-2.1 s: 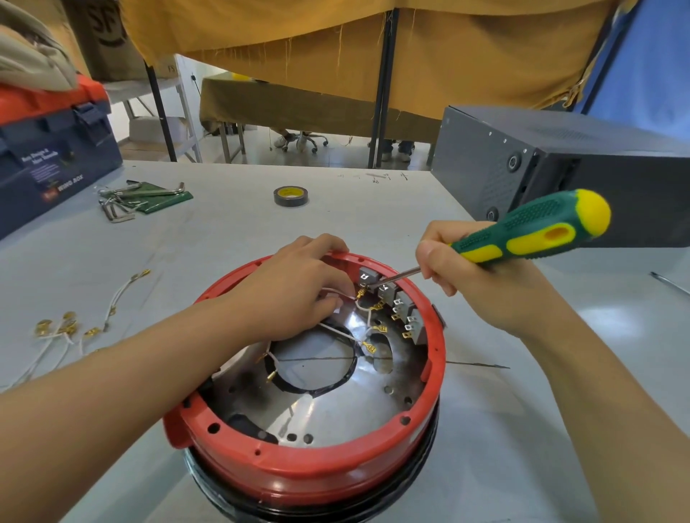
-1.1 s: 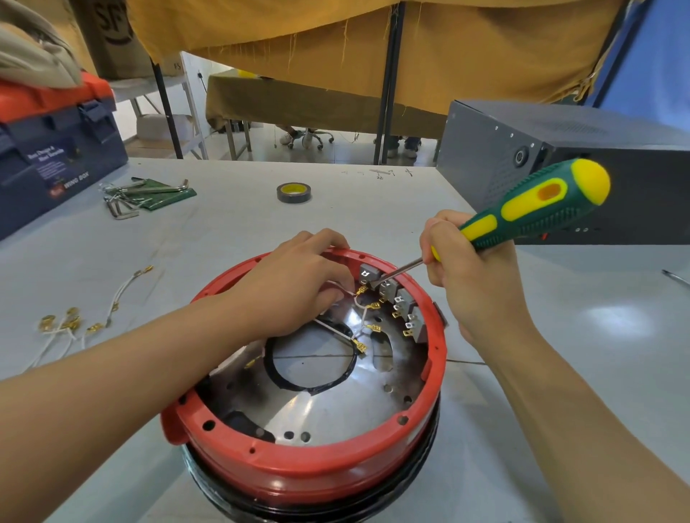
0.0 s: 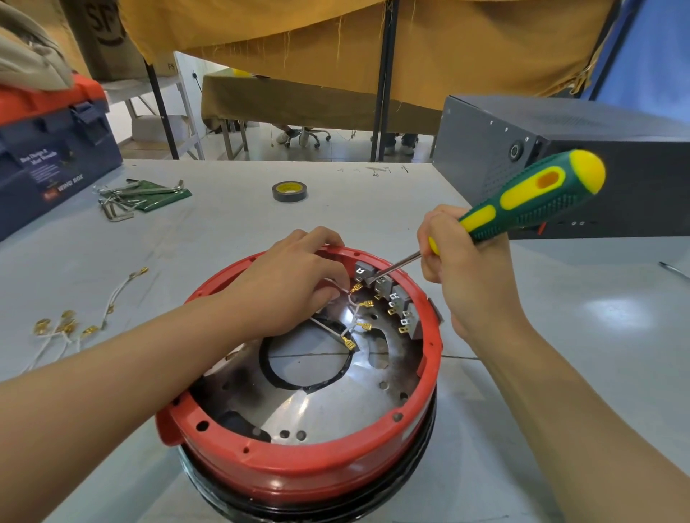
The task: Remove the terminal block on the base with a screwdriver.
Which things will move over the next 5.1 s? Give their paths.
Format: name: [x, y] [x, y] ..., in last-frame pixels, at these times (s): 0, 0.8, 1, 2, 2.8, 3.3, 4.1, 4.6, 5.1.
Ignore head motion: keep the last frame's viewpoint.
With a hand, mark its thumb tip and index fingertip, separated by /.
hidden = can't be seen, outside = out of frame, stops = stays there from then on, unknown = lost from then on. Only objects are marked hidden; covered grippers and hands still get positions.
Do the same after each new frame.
green and yellow screwdriver: [483, 221] [484, 235] [484, 226] [531, 233] [450, 238] [444, 241] [388, 279] [373, 283] [400, 233]
white wire with brass connectors: [342, 311] [345, 310] [341, 311] [330, 314] [308, 293] [274, 240] [21, 346] [57, 359] [39, 344]
left hand: [342, 285]/[354, 283] [342, 284]/[352, 285] [343, 284]/[354, 285] [334, 285]/[340, 292] [299, 253]/[305, 255] [255, 205]/[261, 197] [21, 313]/[27, 304] [42, 320]/[43, 318] [228, 265]/[233, 248]
right hand: [425, 229]/[436, 257] [420, 230]/[433, 261] [427, 230]/[436, 257] [462, 217]/[459, 251] [409, 228]/[396, 215] [402, 234]/[394, 219] [374, 311]/[358, 274] [358, 305]/[360, 277] [399, 271]/[377, 215]

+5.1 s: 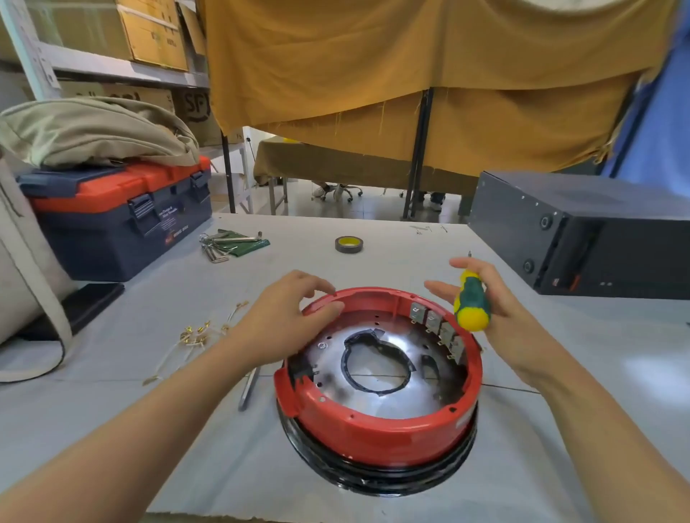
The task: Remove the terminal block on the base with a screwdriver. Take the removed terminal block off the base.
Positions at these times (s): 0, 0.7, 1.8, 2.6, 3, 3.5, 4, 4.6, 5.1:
green and yellow screwdriver: [470, 284] [516, 304] [482, 341] [499, 382] [499, 382] [499, 382] hidden hidden hidden
round red and black appliance base: [377, 383] [377, 383] [377, 383] [377, 378] [388, 394] [390, 391] [381, 385] [381, 378] [381, 378]
small black terminal block: [299, 367] hidden hidden hidden hidden [346, 309] [377, 300] stops
left hand: [341, 300]/[338, 288] [382, 330]/[365, 284] [379, 328]/[363, 285] [311, 320]/[305, 295] [343, 305]/[351, 281] [333, 318]/[332, 307] [359, 303]/[369, 294] stops
right hand: [459, 312]/[445, 270] [509, 302]/[480, 276] [472, 332]/[480, 315] [429, 314]/[434, 290] [409, 313]/[407, 286] [378, 322]/[357, 284] [367, 312]/[371, 294] [364, 315]/[368, 301] [363, 313]/[369, 301]

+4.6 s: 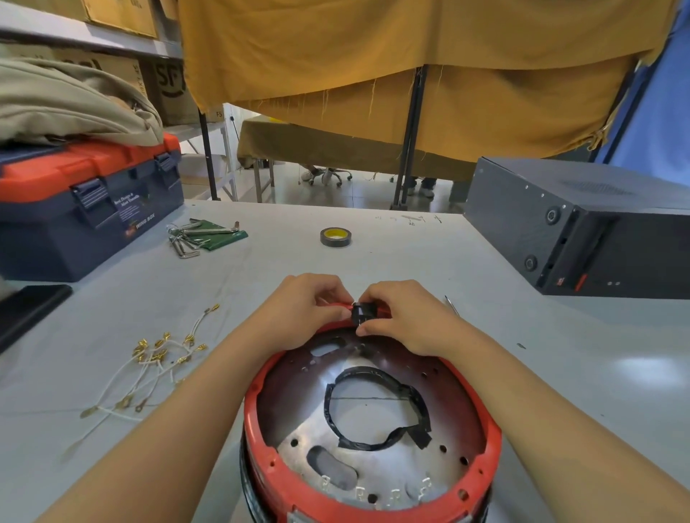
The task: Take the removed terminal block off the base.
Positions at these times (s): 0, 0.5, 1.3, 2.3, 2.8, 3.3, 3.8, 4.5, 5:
round red and black appliance base: [369, 423] [369, 423] [369, 423] [369, 423] [369, 423] [369, 423] [369, 423] [369, 423] [372, 454]
small black terminal block: [364, 313] [365, 312] [367, 313] [368, 284] [359, 292] [229, 298] [258, 301] [272, 295] [271, 297]
left hand: [349, 309]/[353, 307] [349, 309]/[353, 306] [347, 307]/[351, 304] [358, 303]/[355, 273] [362, 297]/[359, 273] [250, 303]/[248, 289] [258, 308]/[258, 295] [265, 298]/[270, 278] [320, 339]/[323, 321]
right hand: [351, 326]/[356, 308] [350, 324]/[357, 308] [359, 316]/[364, 308] [356, 296]/[350, 267] [344, 301]/[342, 282] [338, 323]/[340, 299] [342, 324]/[342, 303] [361, 307]/[348, 303] [364, 307]/[357, 293]

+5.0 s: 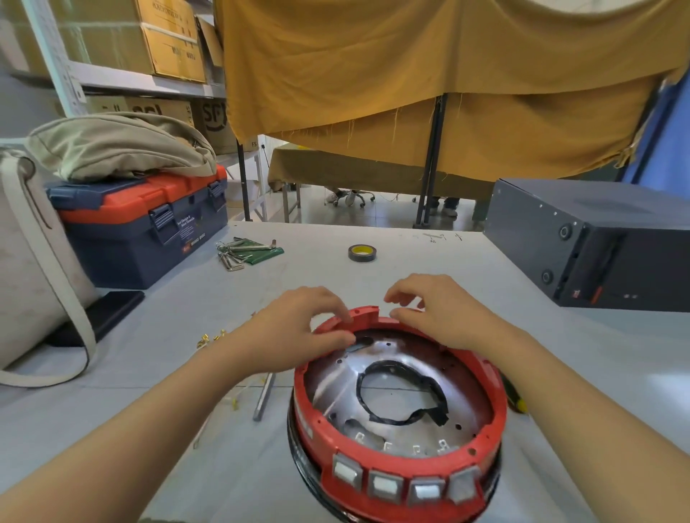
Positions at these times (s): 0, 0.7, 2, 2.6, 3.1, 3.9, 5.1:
green and yellow screwdriver: [509, 393] [509, 393] [515, 312] [571, 274] [559, 274] [514, 253] [432, 250]
round red and black appliance base: [397, 415] [387, 385] [388, 375] [397, 372] [379, 364] [382, 362] [383, 360]
left hand: [354, 331]/[355, 318] [367, 331]/[330, 348] [432, 388]/[434, 366] [463, 398]/[447, 394] [456, 376]/[435, 378] [470, 379]/[468, 314] [465, 374]/[469, 306]
right hand: [389, 308]/[383, 297] [461, 319]/[457, 307] [523, 308]/[495, 290] [582, 240]/[550, 252] [569, 231]/[550, 252] [489, 215]/[500, 229] [395, 238]/[412, 243]

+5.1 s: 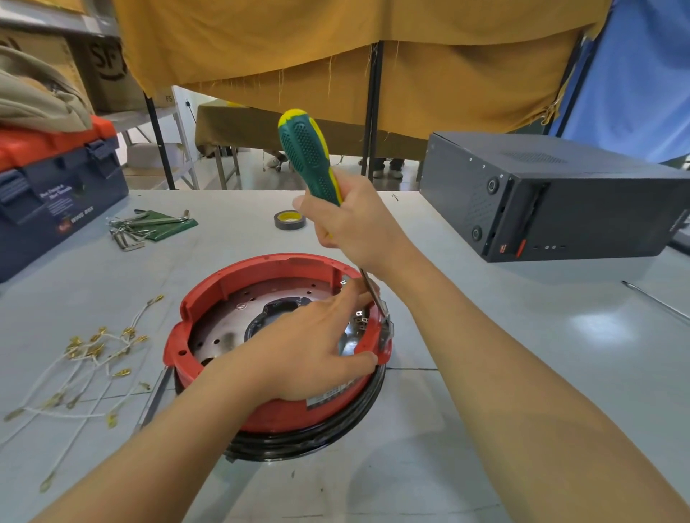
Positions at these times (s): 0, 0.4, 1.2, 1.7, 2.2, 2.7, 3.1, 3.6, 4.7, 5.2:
green and yellow screwdriver: [332, 210] [320, 218] [382, 210] [363, 210] [354, 210] [385, 209] [399, 211] [416, 209] [389, 198] [367, 200]
round red and black appliance base: [278, 352] [277, 352] [276, 356] [278, 354] [278, 355] [279, 355] [283, 370] [293, 378] [305, 410] [305, 409]
left hand: [382, 352]/[388, 274] [383, 350]/[383, 285] [384, 349]/[397, 295] [382, 350]/[387, 319] [382, 348]/[389, 321] [382, 350]/[370, 314] [407, 342]/[382, 344] [382, 324]/[388, 284] [350, 316]/[347, 299] [350, 309]/[344, 298]
right hand: [297, 199]/[313, 203] [286, 214]/[307, 216] [341, 188]/[368, 221] [324, 205]/[357, 221] [316, 205]/[349, 224] [343, 193]/[373, 218] [358, 192]/[384, 225] [379, 190]/[392, 228] [357, 180]/[366, 217] [339, 185]/[354, 218]

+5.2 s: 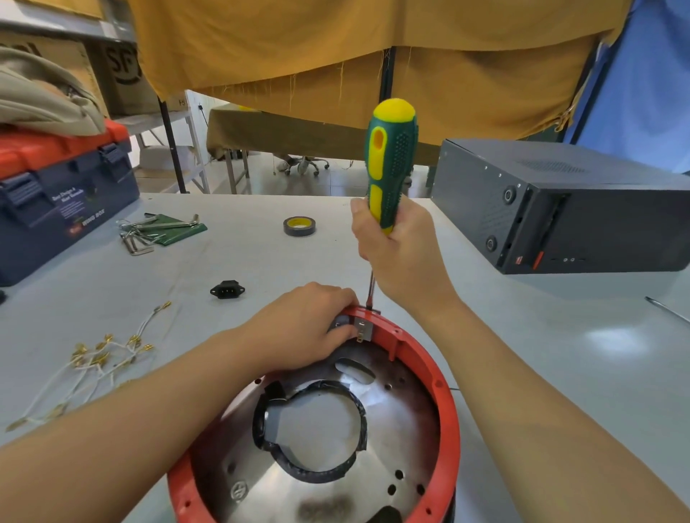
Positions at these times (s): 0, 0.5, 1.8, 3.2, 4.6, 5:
green and yellow screwdriver: [383, 212] [386, 212] [396, 219] [399, 216] [401, 220] [395, 223]
left hand: [361, 323]/[355, 311] [360, 319]/[355, 308] [372, 331]/[353, 311] [364, 329]/[353, 312] [373, 330]/[353, 312] [376, 328]/[362, 305]
right hand: [354, 196]/[369, 231] [356, 195]/[367, 230] [364, 199]/[374, 241] [365, 200]/[383, 237] [370, 203]/[376, 241] [365, 205]/[372, 244]

